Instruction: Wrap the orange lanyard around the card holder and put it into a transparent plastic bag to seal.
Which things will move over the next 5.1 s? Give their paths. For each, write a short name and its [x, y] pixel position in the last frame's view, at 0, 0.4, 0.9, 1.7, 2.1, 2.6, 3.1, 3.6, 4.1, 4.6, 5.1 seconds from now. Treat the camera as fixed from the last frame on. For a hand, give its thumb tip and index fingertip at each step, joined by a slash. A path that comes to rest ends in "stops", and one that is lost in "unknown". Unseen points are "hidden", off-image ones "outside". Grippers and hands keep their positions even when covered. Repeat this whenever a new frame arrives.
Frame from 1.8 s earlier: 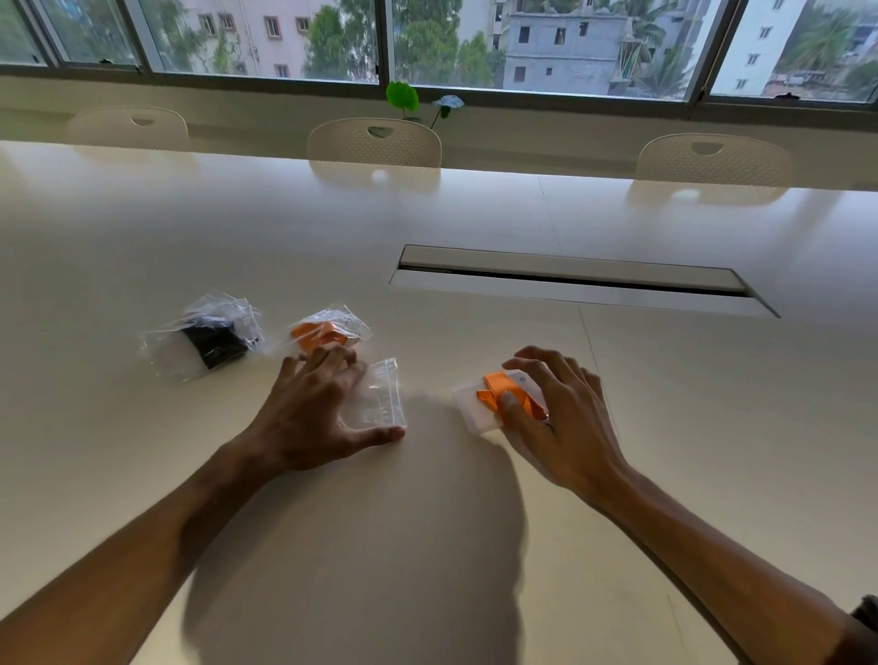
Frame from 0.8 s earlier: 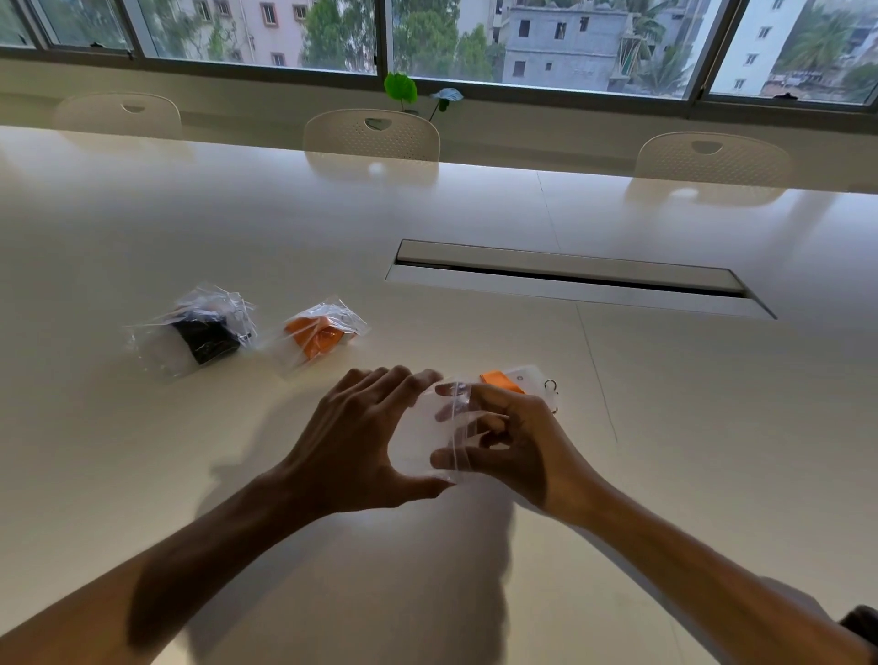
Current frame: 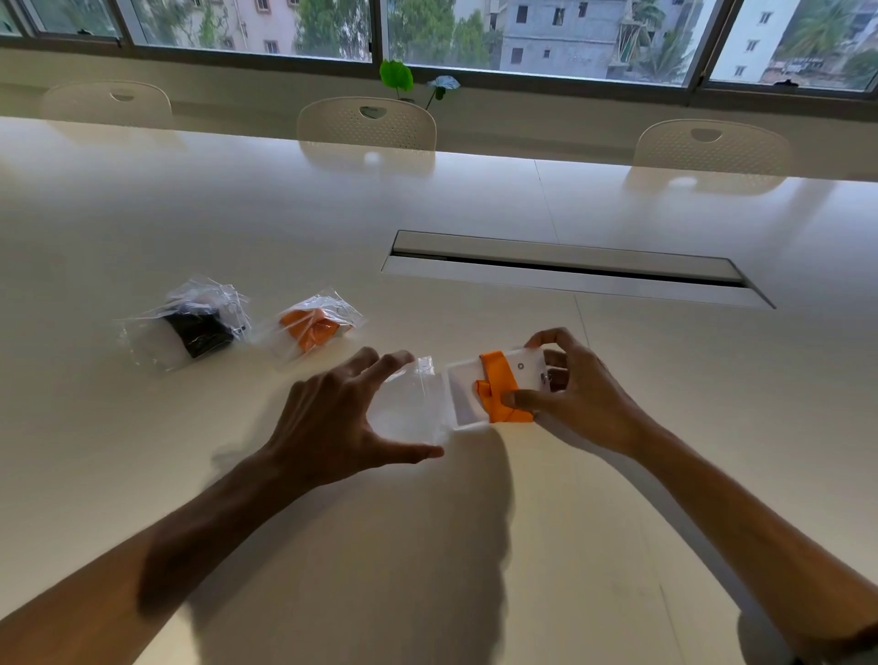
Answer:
card holder with orange lanyard: [498, 388] [496, 370] [462, 413] [423, 434] [420, 428] [374, 458] [375, 437] [388, 444] stops
transparent zip bag: [407, 403] [404, 401] [423, 420] [433, 427] [429, 418] [377, 449] [377, 429] [389, 437] stops
left hand: [442, 452]/[413, 362] [442, 446]/[409, 356] [460, 467]/[426, 373] [472, 468]/[437, 377] [472, 458]/[427, 367] [409, 380]/[415, 383] [379, 355]/[387, 365] [383, 363]/[391, 371] [382, 358]/[393, 372] [379, 357]/[391, 367] [383, 363]/[390, 375]
right hand: [501, 401]/[522, 348] [512, 371]/[526, 324] [478, 409]/[477, 364] [450, 422]/[452, 429] [450, 400]/[443, 405] [434, 418]/[429, 415] [446, 425]/[438, 426] [450, 413]/[446, 428] stops

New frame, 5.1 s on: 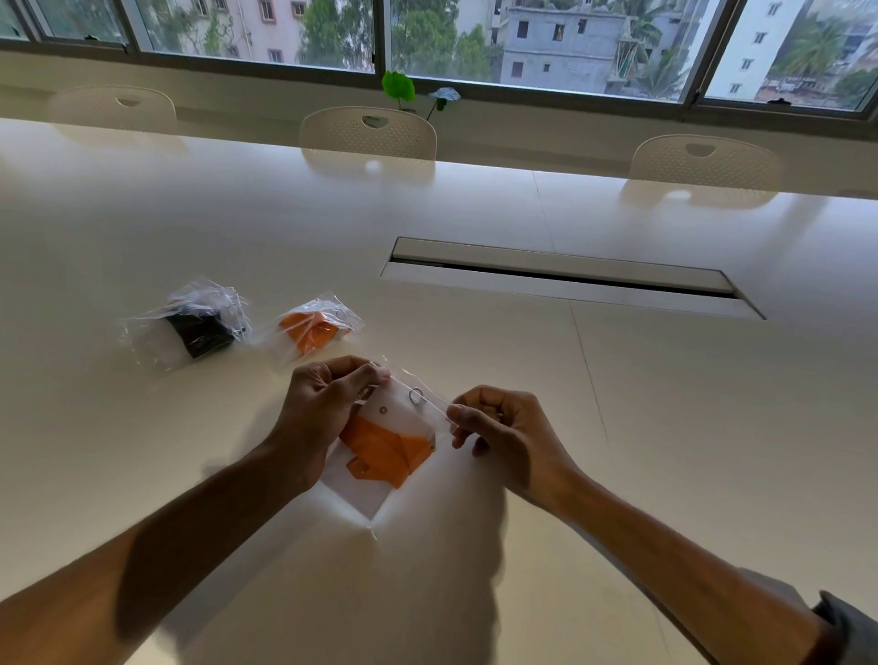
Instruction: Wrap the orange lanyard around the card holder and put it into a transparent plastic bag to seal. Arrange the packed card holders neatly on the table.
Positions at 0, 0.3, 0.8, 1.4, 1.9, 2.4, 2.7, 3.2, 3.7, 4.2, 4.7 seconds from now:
card holder with orange lanyard: [384, 447] [391, 449] [382, 412] [239, 357] [242, 386] [244, 403] [203, 388] [49, 355] hidden hidden hidden
transparent zip bag: [384, 441] [391, 444] [384, 406] [241, 351] [243, 382] [244, 406] [206, 390] [53, 356] hidden hidden hidden
bagged orange lanyard card holder: [313, 330] [313, 330] [313, 330] [314, 315] [299, 308] [234, 377] [196, 366] [46, 337] [2, 338] hidden hidden
bagged black lanyard card holder: [189, 333] [189, 333] [189, 333] [189, 333] [189, 333] [189, 333] [189, 333] [179, 331] [112, 296] [48, 331] [49, 331]
bagged orange lanyard card holder: hidden hidden hidden [167, 307] [167, 307] [167, 307] [167, 307] [167, 307] [165, 305] [164, 303] [173, 258]
left hand: [380, 366]/[388, 378] [378, 365]/[390, 384] [367, 338]/[377, 356] [231, 346]/[240, 331] [241, 378]/[218, 314] [265, 421]/[235, 326] [224, 408]/[197, 308] [72, 370]/[39, 287] [61, 372]/[20, 262] [59, 356]/[44, 287] [66, 351]/[47, 295]
right hand: [448, 413]/[445, 424] [452, 413]/[445, 424] [424, 385]/[425, 368] [305, 311]/[353, 311] [324, 305]/[357, 279] [254, 331]/[273, 333] [260, 318]/[282, 319] [172, 322]/[226, 318] [119, 287]/[171, 277] [110, 282]/[184, 286] [132, 237]/[219, 237]

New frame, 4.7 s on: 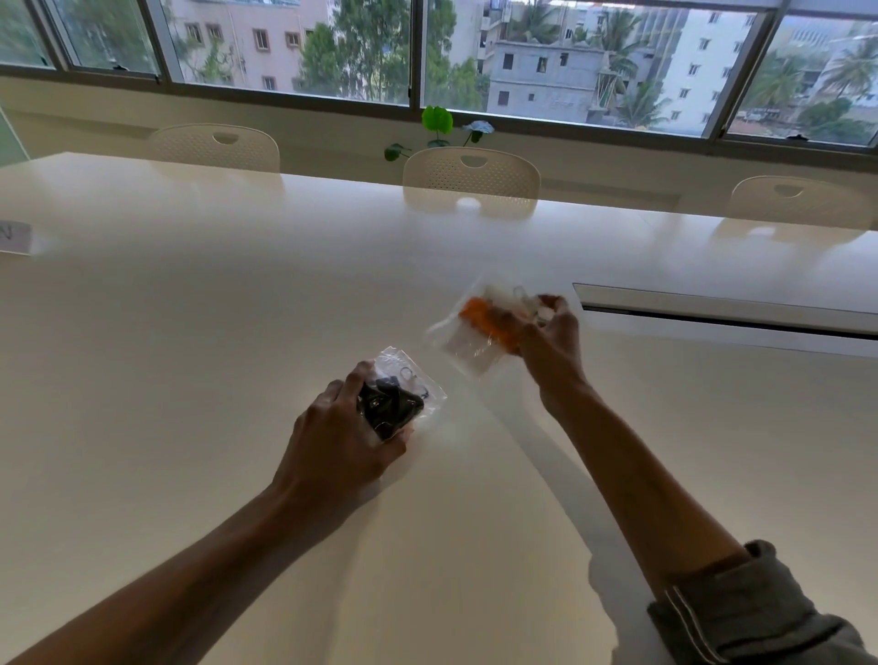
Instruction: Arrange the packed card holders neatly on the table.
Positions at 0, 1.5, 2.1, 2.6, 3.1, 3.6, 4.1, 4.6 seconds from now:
bagged black lanyard card holder: [390, 404] hidden hidden outside outside outside outside outside
bagged orange lanyard card holder: [487, 325] hidden hidden outside outside outside stops

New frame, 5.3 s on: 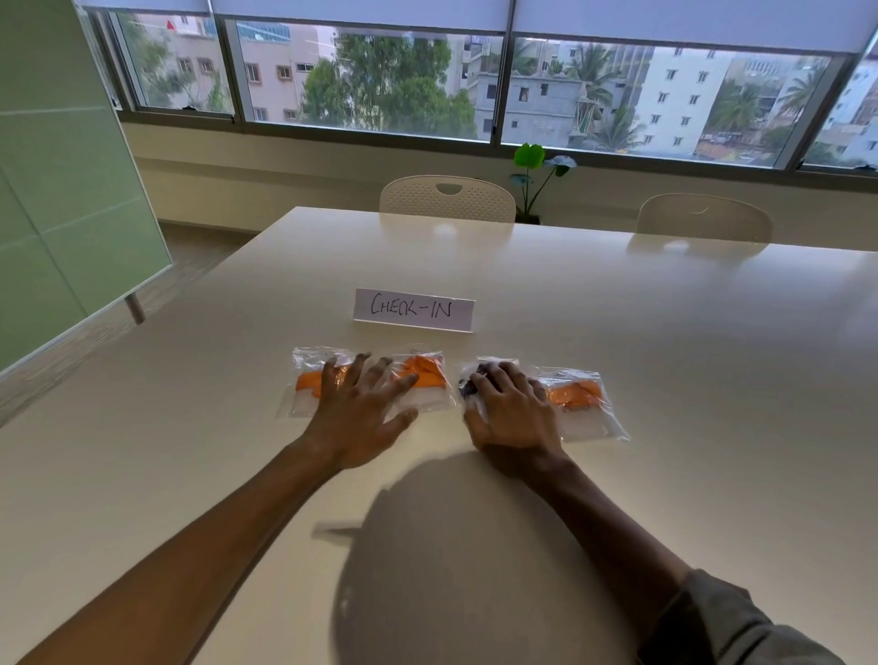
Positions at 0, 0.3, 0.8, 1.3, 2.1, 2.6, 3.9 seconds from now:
card holder with orange lanyard: [316, 383] [315, 381] [312, 380] [309, 375] [308, 370] [316, 365] [316, 365]
transparent zip bag: [314, 381] [314, 380] [310, 378] [309, 371] [307, 368] [315, 362] [315, 362]
bagged orange lanyard card holder: [576, 400] [568, 396] [578, 393] [585, 392] [599, 394] stops
left hand: [409, 408]/[410, 370] [390, 405]/[392, 371] [383, 399]/[378, 350] [356, 402]/[335, 363] [371, 399]/[372, 375] [360, 392]/[354, 362] [383, 412]/[388, 388]
right hand: [468, 403]/[472, 377] [531, 410]/[552, 377] [555, 409]/[565, 376] [540, 414]/[548, 390] [487, 425]/[478, 395] [498, 416]/[504, 374] [505, 423]/[500, 386]

